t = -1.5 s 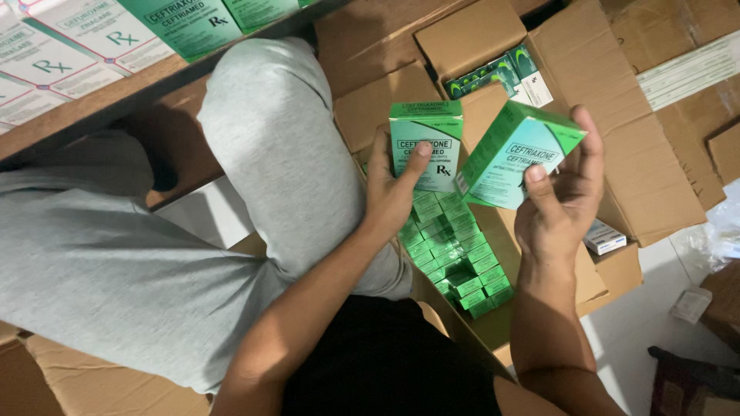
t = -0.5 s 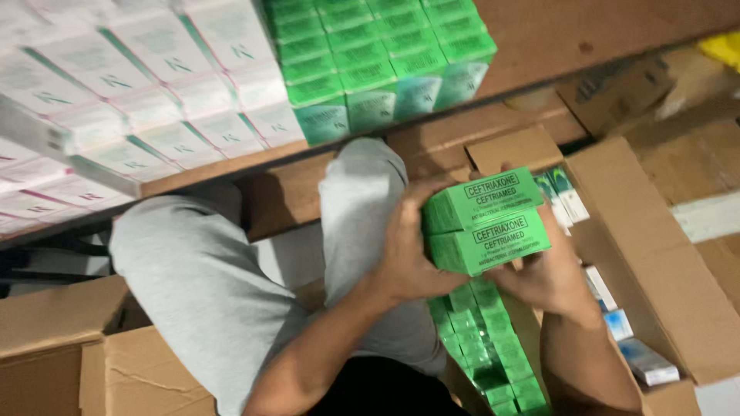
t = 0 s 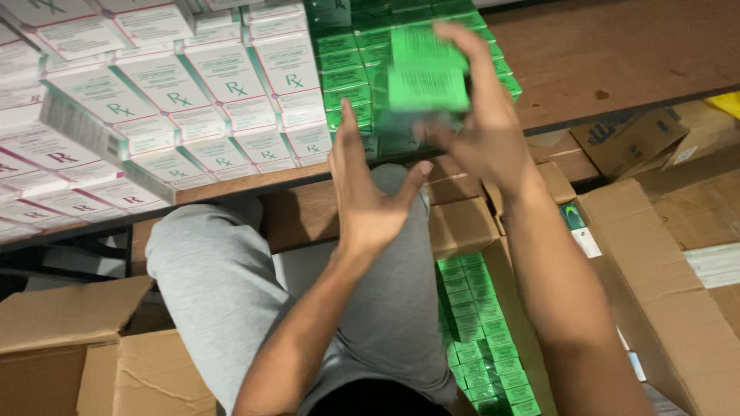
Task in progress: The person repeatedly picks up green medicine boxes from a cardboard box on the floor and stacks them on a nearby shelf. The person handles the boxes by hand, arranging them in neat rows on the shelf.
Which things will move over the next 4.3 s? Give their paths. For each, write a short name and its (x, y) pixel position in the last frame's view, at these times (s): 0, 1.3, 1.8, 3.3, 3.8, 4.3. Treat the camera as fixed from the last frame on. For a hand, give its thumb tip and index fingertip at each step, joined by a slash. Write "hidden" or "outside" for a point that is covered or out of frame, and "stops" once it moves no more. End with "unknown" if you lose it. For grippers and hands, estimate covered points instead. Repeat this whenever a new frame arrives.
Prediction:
bunch of three green Ceftriaxone boxes: hidden hidden hidden hidden (509, 305) (519, 253)
left hand: (430, 171)/(341, 102) (473, 238)/(472, 228) (453, 260)/(452, 258) (463, 263)/(462, 261) (535, 291)/(518, 252) (522, 288)/(481, 202)
right hand: (413, 134)/(442, 37) (516, 240)/(514, 219) (471, 343)/(466, 327) (459, 311)/(455, 290) (506, 335)/(526, 282) (555, 289)/(572, 201)

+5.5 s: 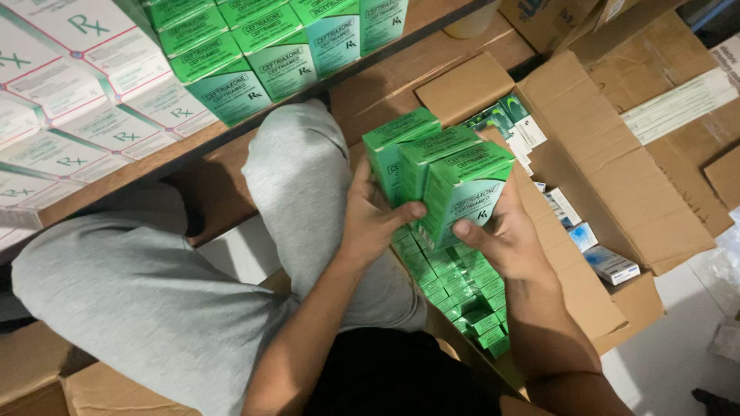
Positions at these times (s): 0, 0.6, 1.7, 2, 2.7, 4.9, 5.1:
bunch of three green Ceftriaxone boxes: (439, 179) (444, 184) outside outside outside outside outside
left hand: (426, 206)/(396, 146) (427, 223)/(392, 154) (211, 20)/outside (186, 16)/outside (176, 23)/outside outside outside
right hand: (457, 222)/(479, 148) (471, 230)/(489, 158) (224, 28)/outside (240, 32)/outside (236, 37)/outside (263, 19)/outside (292, 15)/outside

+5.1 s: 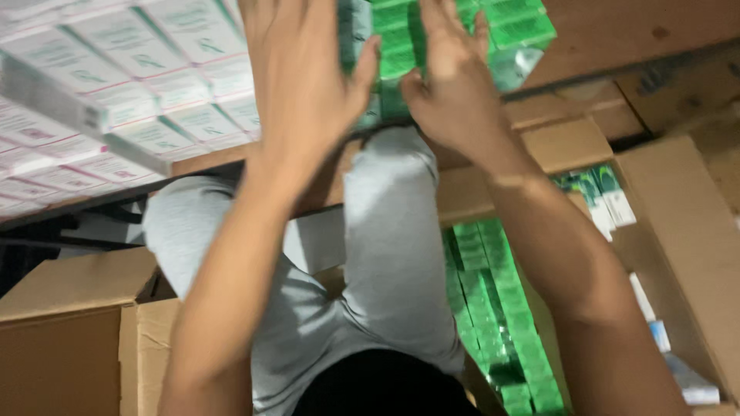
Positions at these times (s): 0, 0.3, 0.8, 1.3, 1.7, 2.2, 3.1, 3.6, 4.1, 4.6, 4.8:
green Ceftriaxone box: hidden hidden hidden hidden hidden (512, 238) (510, 235) (515, 239) (514, 238) (506, 210) (469, 208)
green Ceftriaxone box: hidden hidden hidden hidden hidden (530, 251) (592, 234) (577, 241) (572, 247) (514, 239) (449, 217)
left hand: (381, 53)/outside (493, 190)/(490, 162) (474, 251)/(474, 252) (476, 243)/(474, 245) (483, 246)/(480, 246) (518, 246)/(489, 223) (521, 241)/(506, 228) (530, 257)/(513, 234) (530, 253)/(512, 233) (502, 242)/(495, 227) (450, 220)/(457, 216)
right hand: (410, 72)/outside (540, 154)/(540, 129) (486, 288)/(485, 272) (474, 259)/(471, 240) (473, 257)/(471, 239) (534, 259)/(533, 233) (591, 238)/(621, 200) (558, 255)/(596, 214) (552, 258)/(586, 218) (548, 227)/(551, 197) (518, 188)/(515, 192)

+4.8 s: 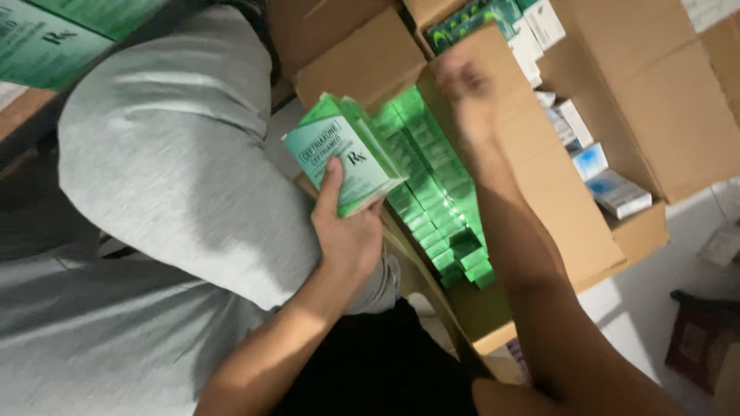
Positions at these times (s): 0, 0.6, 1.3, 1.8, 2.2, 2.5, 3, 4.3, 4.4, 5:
green Ceftriaxone box: (368, 136) (371, 123) (398, 131) (402, 149) (406, 186) (419, 198) (414, 249) hidden hidden hidden
green Ceftriaxone box: (340, 157) (344, 144) (373, 158) (425, 174) (426, 195) (440, 211) (432, 265) hidden hidden hidden
green Ceftriaxone box: hidden hidden (465, 152) (499, 217) (468, 213) (474, 234) (456, 298) hidden hidden hidden
left hand: (340, 164)/(354, 149) (343, 152)/(356, 138) (382, 171)/(371, 152) (438, 211)/(400, 161) (436, 243)/(412, 170) (446, 244)/(416, 177) (446, 335)/(406, 199) unknown
right hand: (450, 72)/(446, 78) (376, 123)/(377, 98) (477, 154)/(508, 115) (533, 184)/(553, 143) (492, 166)/(493, 159) (512, 208)/(478, 167) (524, 283)/(483, 212) unknown

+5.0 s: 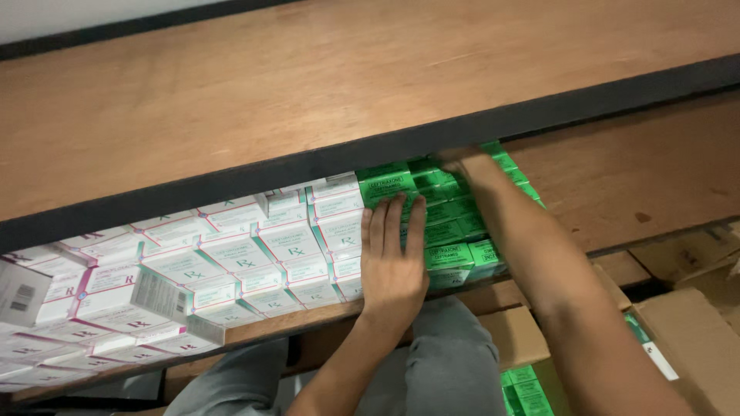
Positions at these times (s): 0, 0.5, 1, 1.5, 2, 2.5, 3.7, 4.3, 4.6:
pair of green Ceftriaxone boxes: hidden hidden hidden hidden hidden (494, 348) (533, 332) (521, 327) (550, 339)
green Ceftriaxone box: hidden hidden hidden hidden hidden hidden hidden (558, 398) (603, 406)
left hand: (409, 254)/(416, 199) (406, 247)/(414, 194) (538, 321)/(522, 290) (521, 338)/(512, 328) (524, 336)/(514, 326) (533, 342)/(519, 328) (544, 341)/(529, 327) (532, 336)/(506, 318) (552, 356)/(531, 333)
right hand: (424, 125)/(429, 84) (428, 123)/(426, 88) (613, 308)/(601, 275) (518, 387)/(512, 373) (484, 352)/(478, 332) (490, 358)/(491, 342) (547, 410)/(564, 388) outside/(569, 377) outside/(618, 370)

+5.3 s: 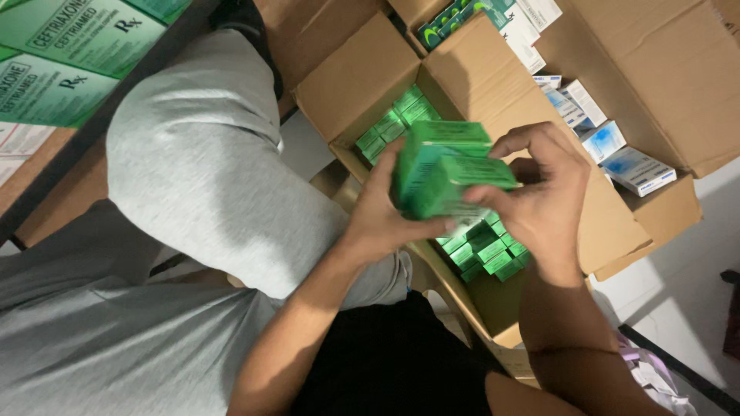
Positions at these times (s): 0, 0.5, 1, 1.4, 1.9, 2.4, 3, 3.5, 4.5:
pair of green Ceftriaxone boxes: (439, 148) (434, 124) (420, 150) (256, 31) outside outside hidden hidden hidden
green Ceftriaxone box: (465, 190) (450, 173) (441, 187) (361, 51) outside outside hidden hidden hidden
left hand: (451, 227)/(417, 138) (451, 205)/(407, 132) (445, 200)/(409, 150) (343, 191)/outside outside outside unknown
right hand: (464, 185)/(496, 154) (475, 161)/(490, 121) (458, 168)/(460, 115) (380, 127)/outside unknown

